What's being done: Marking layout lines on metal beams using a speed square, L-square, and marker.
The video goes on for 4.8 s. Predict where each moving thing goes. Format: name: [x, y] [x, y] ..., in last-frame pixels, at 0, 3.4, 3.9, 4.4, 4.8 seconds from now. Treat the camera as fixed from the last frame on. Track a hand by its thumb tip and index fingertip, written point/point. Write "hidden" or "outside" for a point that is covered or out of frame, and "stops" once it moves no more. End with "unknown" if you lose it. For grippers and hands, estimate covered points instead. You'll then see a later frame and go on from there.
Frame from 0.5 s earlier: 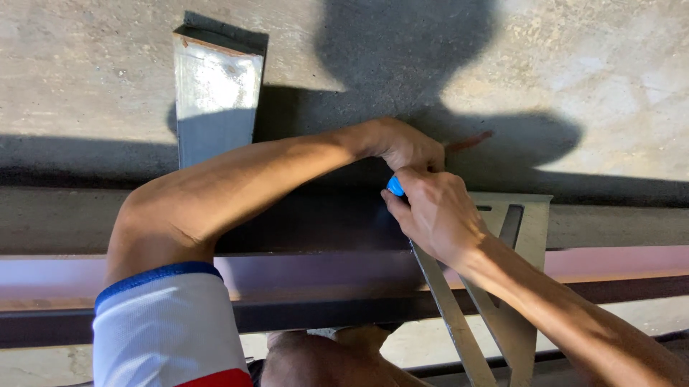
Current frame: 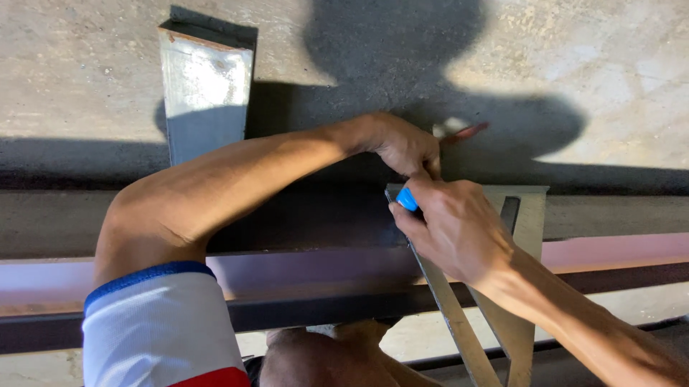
triangular metal speed square: [490, 274] outside [556, 349] [561, 363] [561, 363]
small steel L-square: hidden [485, 338] [485, 338] outside outside
blue marker pen with white tip: [407, 199] [571, 327] [471, 296] [492, 335] outside
left hand: [435, 194]/[430, 193] outside [427, 279]/[425, 278] [485, 369]/[465, 353] outside
right hand: [401, 201]/[417, 212] [590, 317]/[592, 306] [490, 301]/[484, 298] [513, 325]/[507, 321] outside/[597, 359]

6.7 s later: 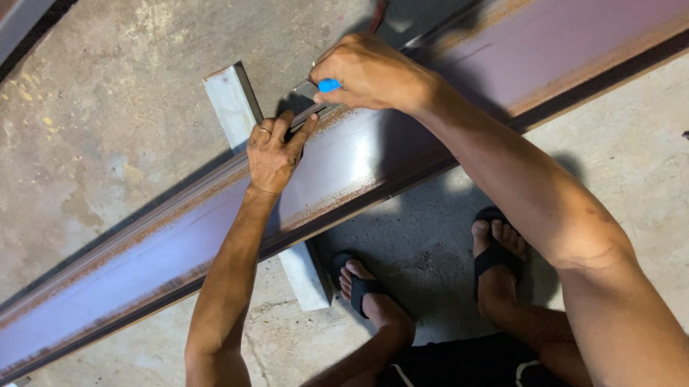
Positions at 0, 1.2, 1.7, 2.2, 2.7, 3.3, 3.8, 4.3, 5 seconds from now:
small steel L-square: [312, 100] [322, 99] [323, 98] [324, 97] [324, 97] [323, 96] [326, 96] [329, 96] [317, 108]
blue marker pen with white tip: [328, 86] [401, 26] [360, 114] [356, 116] [361, 115] [369, 120] [359, 117] [359, 117] [324, 106]
right hand: [320, 100]/[340, 89] [358, 55]/[346, 50] [361, 124]/[365, 109] [354, 123]/[359, 113] [362, 129]/[364, 117] [366, 127]/[371, 115] [355, 123]/[358, 114] [356, 124]/[358, 113] [320, 114]/[334, 113]

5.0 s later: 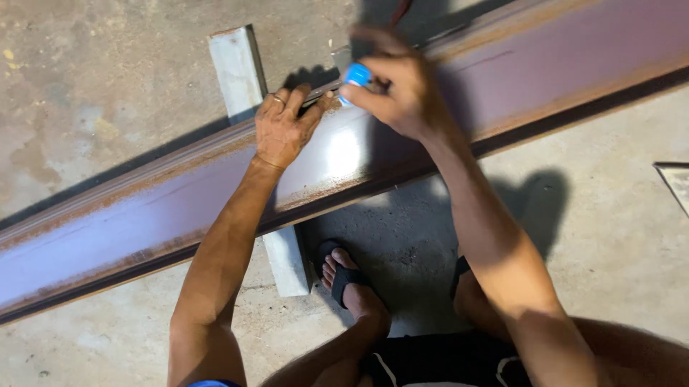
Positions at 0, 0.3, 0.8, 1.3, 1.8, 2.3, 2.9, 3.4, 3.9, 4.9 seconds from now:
small steel L-square: [336, 86] [345, 114] [385, 189] [392, 200] [391, 192] [392, 195] [394, 196] [393, 193] [392, 188] [394, 196]
blue marker pen with white tip: [354, 82] [370, 132] [417, 224] [481, 122] [462, 125] [452, 135] [414, 147] [405, 148] stops
left hand: [321, 104]/[332, 95] [321, 129]/[327, 119] [346, 187]/[356, 184] [340, 192]/[354, 180] [345, 181]/[359, 172] [339, 184]/[358, 175] [347, 187]/[359, 179] [352, 181]/[353, 181] [344, 176]/[359, 175] [371, 174]/[374, 175]
right hand: [349, 90]/[363, 91] [361, 142]/[363, 132] [409, 229]/[410, 218] [485, 123]/[482, 118] [463, 123]/[463, 120] [441, 137]/[439, 139] [407, 145]/[413, 144] [395, 147]/[401, 149] stops

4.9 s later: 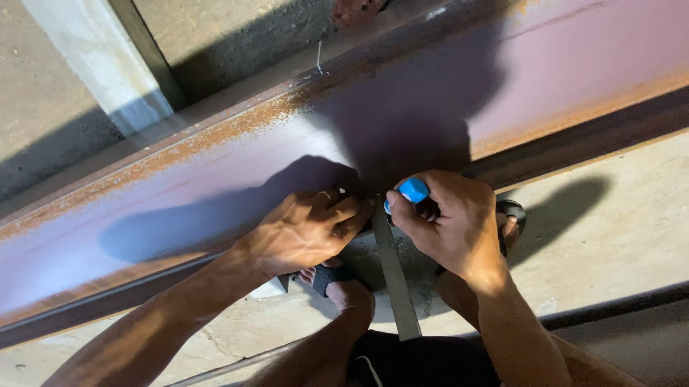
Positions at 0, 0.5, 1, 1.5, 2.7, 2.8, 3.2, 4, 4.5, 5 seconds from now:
small steel L-square: [389, 253] [389, 252] [390, 251] [388, 251] [389, 250] [389, 250] [389, 244] [357, 185] [347, 149] [350, 168]
blue marker pen with white tip: [408, 192] [406, 181] [413, 204] [406, 185] [405, 189] [405, 190] [407, 187] [445, 183] [447, 189] [360, 127]
left hand: [354, 216]/[358, 217] [345, 223]/[352, 220] [342, 223]/[357, 215] [350, 218]/[357, 215] [346, 220]/[351, 218] [345, 220]/[350, 219] [350, 219]/[353, 220] [356, 207]/[343, 210] [352, 210]/[343, 202] [305, 233]/[301, 222]
right hand: [391, 193]/[402, 192] [387, 185]/[407, 195] [398, 199]/[420, 220] [402, 182]/[419, 206] [391, 190]/[395, 183] [389, 190]/[394, 184] [396, 188]/[400, 184] [449, 178]/[436, 176] [448, 176]/[434, 173] [334, 145]/[365, 130]

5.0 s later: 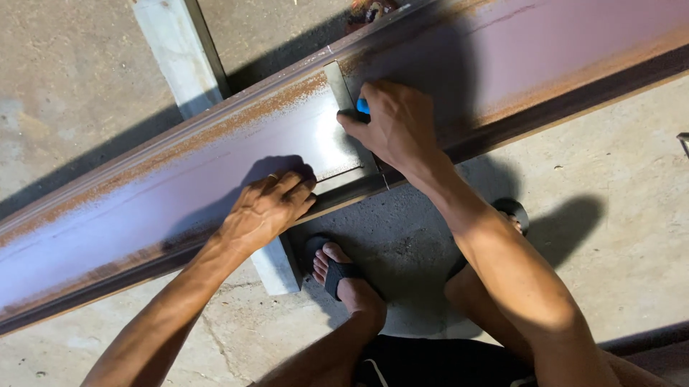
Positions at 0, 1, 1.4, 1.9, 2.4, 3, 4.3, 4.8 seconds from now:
blue marker pen with white tip: [364, 105] [358, 109] [358, 110] [360, 111] [363, 109] [369, 105] [388, 139] [399, 168]
left hand: [319, 196]/[316, 187] [318, 197]/[317, 191] [315, 198]/[314, 191] [316, 198]/[313, 194] [320, 185]/[322, 165] [337, 189]/[356, 108] [342, 186]/[354, 116] [341, 187]/[353, 117]
right hand: [344, 119]/[368, 110] [341, 122]/[361, 109] [342, 123]/[361, 110] [345, 123]/[362, 108] [342, 122]/[367, 111] [361, 117]/[377, 111] [379, 140]/[385, 130] [386, 172]/[397, 168]

